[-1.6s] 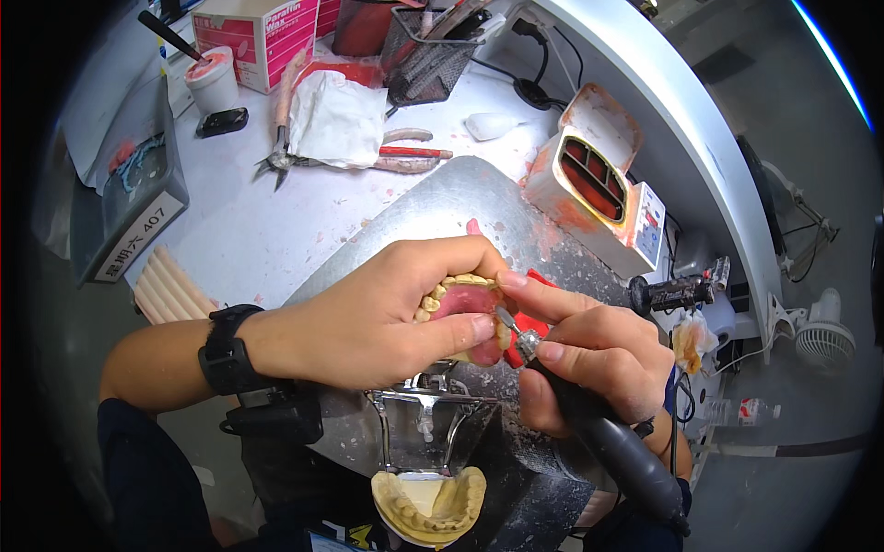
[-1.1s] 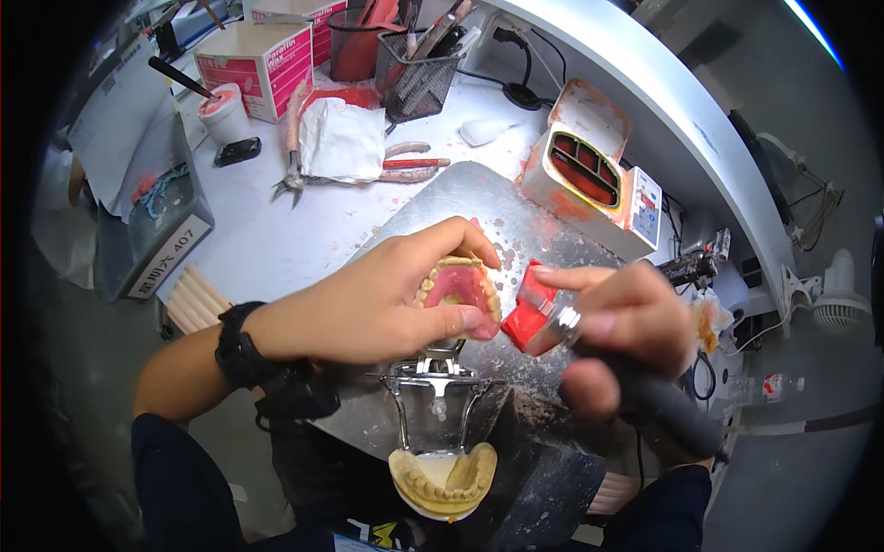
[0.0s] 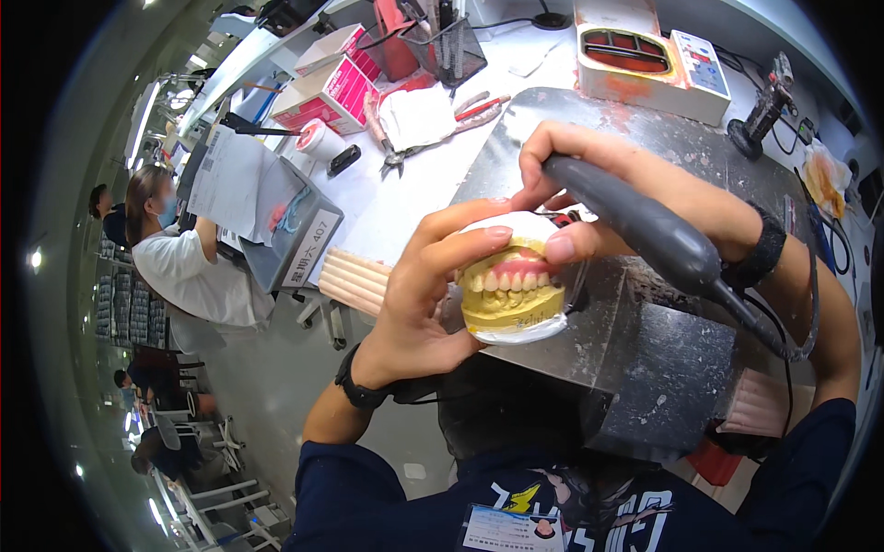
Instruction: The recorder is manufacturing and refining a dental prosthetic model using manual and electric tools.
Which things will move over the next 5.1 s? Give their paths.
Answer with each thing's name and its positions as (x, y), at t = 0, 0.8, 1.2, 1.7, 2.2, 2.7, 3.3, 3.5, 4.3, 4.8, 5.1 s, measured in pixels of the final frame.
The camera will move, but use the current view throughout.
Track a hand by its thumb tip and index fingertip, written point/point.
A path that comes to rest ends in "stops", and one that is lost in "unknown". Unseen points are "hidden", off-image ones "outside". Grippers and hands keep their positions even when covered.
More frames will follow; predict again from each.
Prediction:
dental casts on metal articulator: (515, 280) (519, 291) (534, 254) (538, 258) (521, 248) (537, 250) (540, 245) (542, 245) (538, 244) (515, 264) (535, 251)
dark grey electric rotary handpiece: (633, 221) (666, 193) (635, 234) (633, 240) (667, 169) (642, 166) (624, 181) (636, 181) (669, 135) (609, 183) (606, 146)
red articulating paper: hidden (621, 209) (589, 253) (592, 262) (624, 244) stops
left hand: (504, 321)/(504, 235) (497, 363)/(529, 273) (521, 319)/(568, 252) (516, 325)/(572, 269) (446, 219)/(508, 141) (547, 200)/(541, 152) (551, 193)/(541, 153) (550, 194)/(540, 153) (535, 194)/(526, 146) (494, 294)/(485, 163) (510, 191)/(510, 135)
right hand: (550, 257)/(542, 190) (622, 186)/(630, 156) (594, 236)/(592, 199) (593, 251)/(598, 208) (600, 159)/(601, 130) (585, 172)/(578, 121) (560, 184)/(567, 153) (560, 187)/(562, 159) (569, 132)/(575, 92) (526, 228)/(519, 185) (521, 172)/(524, 174)

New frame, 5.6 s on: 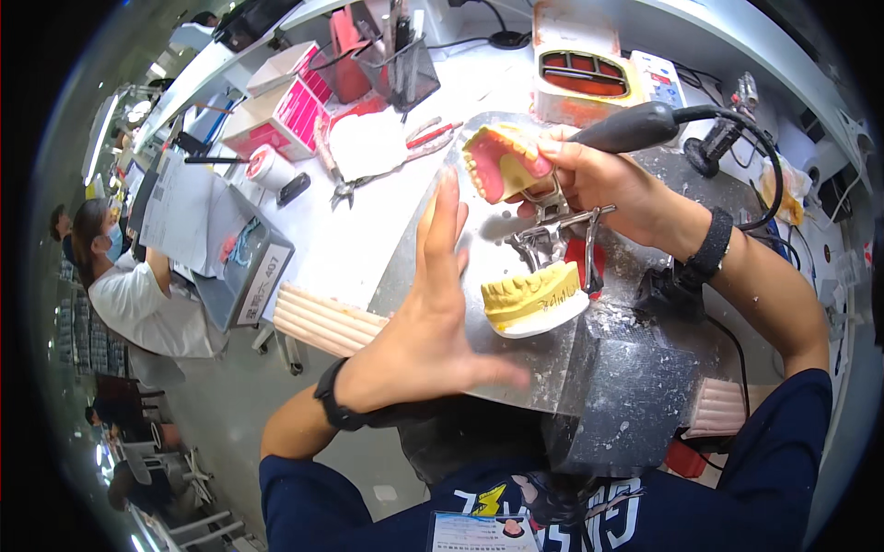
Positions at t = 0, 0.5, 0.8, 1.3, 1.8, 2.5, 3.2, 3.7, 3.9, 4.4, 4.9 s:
dental casts on metal articulator: (536, 237) (489, 267) (486, 286) (480, 297) (450, 298) (418, 360) (444, 336) (443, 339) (452, 342) (449, 338) (460, 319)
dark grey electric rotary handpiece: (624, 130) (598, 195) (593, 218) (590, 235) (686, 187) (805, 366) (793, 340) (786, 354) (784, 359) (785, 369) (812, 426)
left hand: (527, 367)/(439, 161) (507, 351)/(457, 194) (499, 332)/(461, 216) (499, 344)/(452, 230) (485, 383)/(401, 218) (437, 377)/(373, 326) (461, 387)/(407, 309) (442, 365)/(451, 340) (458, 372)/(460, 343) (461, 367)/(474, 340) (461, 360)/(386, 259)
right hand: (535, 157)/(526, 166) (510, 241)/(509, 200) (518, 290)/(508, 205) (507, 304)/(495, 211) (641, 202)/(552, 158) (824, 397)/(756, 273) (811, 367)/(760, 281) (804, 384)/(761, 304) (801, 394)/(759, 311) (801, 408)/(763, 324) (837, 410)/(826, 384)

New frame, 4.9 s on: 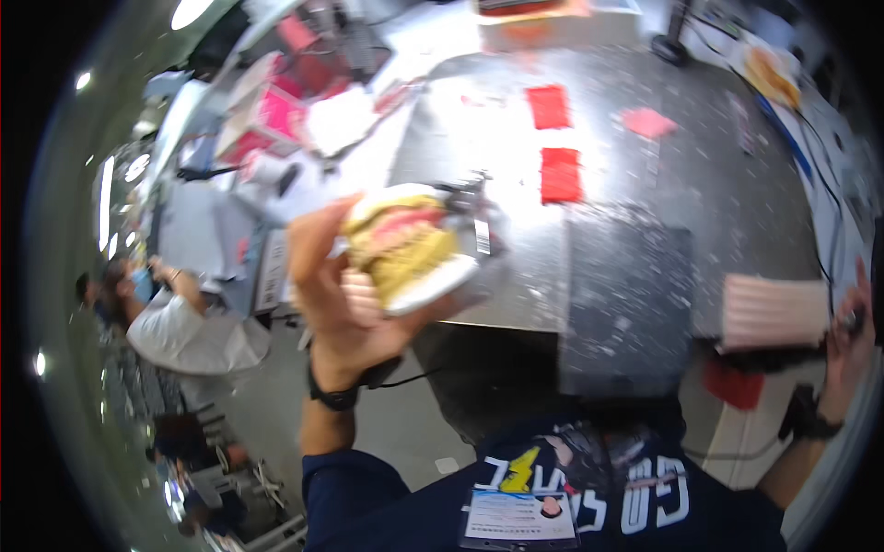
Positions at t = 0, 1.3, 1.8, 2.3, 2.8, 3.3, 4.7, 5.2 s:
dental casts on metal articulator: (412, 248) (428, 256) (413, 273) (399, 320) (401, 315) (420, 317) (426, 487) (454, 520)
dark grey electric rotary handpiece: (854, 320) (848, 175) (848, 183) stops
left hand: (435, 295)/(319, 205) (466, 287)/(402, 195) (467, 303)/(379, 220) (455, 362)/(339, 277) (456, 349)/(356, 279) (454, 327)/(373, 255) (456, 478)/(398, 489) (491, 518)/(428, 525)
right hand: (877, 302)/(859, 271) (848, 199)/(853, 183) (766, 294)/(778, 258) (771, 289)/(774, 261) (774, 292)/(772, 270) (771, 289)/(771, 269) (767, 258)/(770, 275) (719, 382)/(739, 373)

